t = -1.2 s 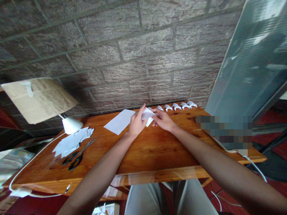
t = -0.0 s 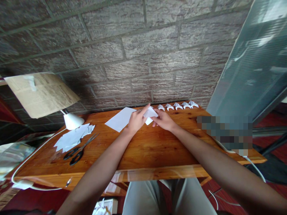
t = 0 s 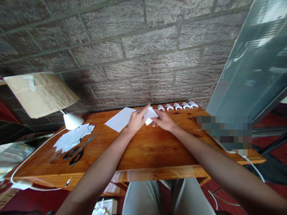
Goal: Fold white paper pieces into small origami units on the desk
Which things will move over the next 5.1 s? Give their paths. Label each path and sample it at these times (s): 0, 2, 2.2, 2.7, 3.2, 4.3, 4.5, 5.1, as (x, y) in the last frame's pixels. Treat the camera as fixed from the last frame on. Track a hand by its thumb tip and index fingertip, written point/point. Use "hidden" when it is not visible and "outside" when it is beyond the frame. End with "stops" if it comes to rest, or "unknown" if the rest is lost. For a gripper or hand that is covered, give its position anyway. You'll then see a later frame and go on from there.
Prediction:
right hand: (150, 117)/(149, 113) (148, 120)/(147, 112) (148, 121)/(147, 111) (147, 121)/(146, 108) (151, 112)/(149, 114) (152, 112)/(151, 115) (152, 112)/(151, 115) (153, 108)/(151, 114)

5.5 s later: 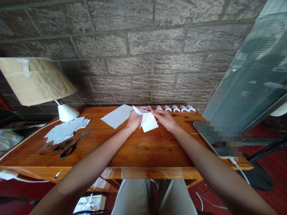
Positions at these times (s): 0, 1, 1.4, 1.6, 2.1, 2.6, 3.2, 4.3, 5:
partly folded white origami paper: (146, 118) (146, 119) (149, 119) (149, 120) (152, 118) (150, 115) (150, 120) (151, 118) (147, 123)
left hand: (149, 114)/(146, 108) (150, 115)/(147, 108) (148, 115)/(150, 111) (148, 116)/(151, 111) (149, 119)/(152, 114) (148, 114)/(148, 111) (152, 118)/(151, 117) (147, 115)/(148, 112) (147, 118)/(147, 116)
right hand: (150, 111)/(149, 115) (149, 113)/(149, 115) (153, 108)/(151, 113) (152, 110)/(150, 112) (154, 111)/(153, 109) (155, 112)/(152, 108) (151, 114)/(149, 111) (154, 112)/(155, 107) (150, 119)/(151, 114)

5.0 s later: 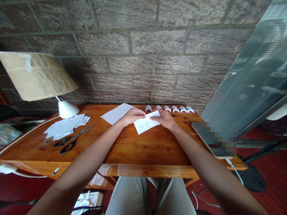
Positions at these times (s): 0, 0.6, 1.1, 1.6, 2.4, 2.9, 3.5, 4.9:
left hand: (147, 117)/(147, 116) (146, 117)/(146, 116) (147, 116)/(148, 117) (146, 114)/(147, 112) (148, 114)/(148, 114) (150, 117)/(150, 119) (149, 115)/(149, 116) (147, 109)/(147, 108)
right hand: (151, 119)/(151, 114) (151, 119)/(149, 118) (150, 119)/(147, 116) (151, 114)/(150, 110) (152, 113)/(152, 111) (153, 111)/(151, 112) (150, 115)/(149, 116) (148, 118)/(148, 119)

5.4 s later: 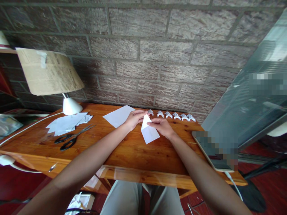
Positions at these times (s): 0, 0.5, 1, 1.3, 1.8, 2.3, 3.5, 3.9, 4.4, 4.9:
partly folded white origami paper: (149, 129) (150, 127) (152, 125) (153, 123) (154, 122) (152, 120) (150, 122) (148, 129) (149, 127) (151, 125)
left hand: (148, 111)/(148, 112) (149, 113)/(149, 112) (151, 117)/(150, 119) (151, 118)/(149, 121) (151, 118)/(150, 121) (151, 117)/(150, 116) (150, 116)/(149, 115) (150, 116)/(149, 114) (150, 115)/(150, 113) (150, 116)/(150, 116)
right hand: (148, 123)/(148, 124) (150, 121)/(149, 121) (151, 120)/(150, 119) (153, 118)/(152, 118) (154, 116)/(154, 116) (154, 116)/(154, 115) (153, 118)/(153, 118) (148, 124)/(148, 125) (149, 121)/(149, 123) (150, 120)/(149, 121)

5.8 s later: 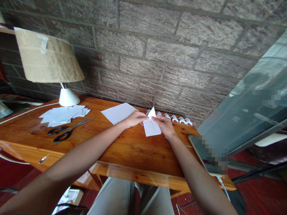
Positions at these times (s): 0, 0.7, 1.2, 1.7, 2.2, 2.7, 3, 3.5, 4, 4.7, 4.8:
partly folded white origami paper: (152, 123) (150, 121) (150, 121) (151, 122) (151, 128) (147, 131) stops
left hand: (151, 119)/(149, 122) (150, 117)/(149, 116) (149, 118)/(148, 117) (149, 117)/(149, 118) (152, 122)/(151, 124) stops
right hand: (153, 118)/(151, 118) (153, 118)/(153, 118) (153, 119)/(153, 118) (154, 118)/(153, 118) (157, 115)/(157, 116) (154, 117)/(153, 119) (156, 115)/(155, 116) (157, 114)/(156, 117) (153, 119)/(152, 120) (154, 118)/(154, 118) (155, 117)/(155, 116)

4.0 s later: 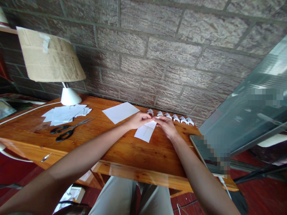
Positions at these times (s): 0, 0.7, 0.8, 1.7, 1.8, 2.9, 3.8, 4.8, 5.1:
partly folded white origami paper: (146, 130) (146, 129) (148, 129) (151, 119) (151, 119) (152, 118) (154, 110) (151, 112) (151, 113)
left hand: (153, 120)/(152, 122) (153, 119)/(153, 121) (153, 120)/(152, 121) (151, 118)/(154, 112) (151, 118)/(154, 115) (151, 118)/(152, 118) (148, 110)/(147, 106) (151, 115)/(151, 113) (152, 115)/(152, 114)
right hand: (154, 118)/(152, 118) (155, 116)/(155, 116) (156, 116)/(156, 115) (153, 120)/(155, 114) (154, 119)/(156, 113) (159, 114)/(158, 113) (158, 115)/(157, 115) (156, 115)/(155, 115) (159, 113)/(158, 113)

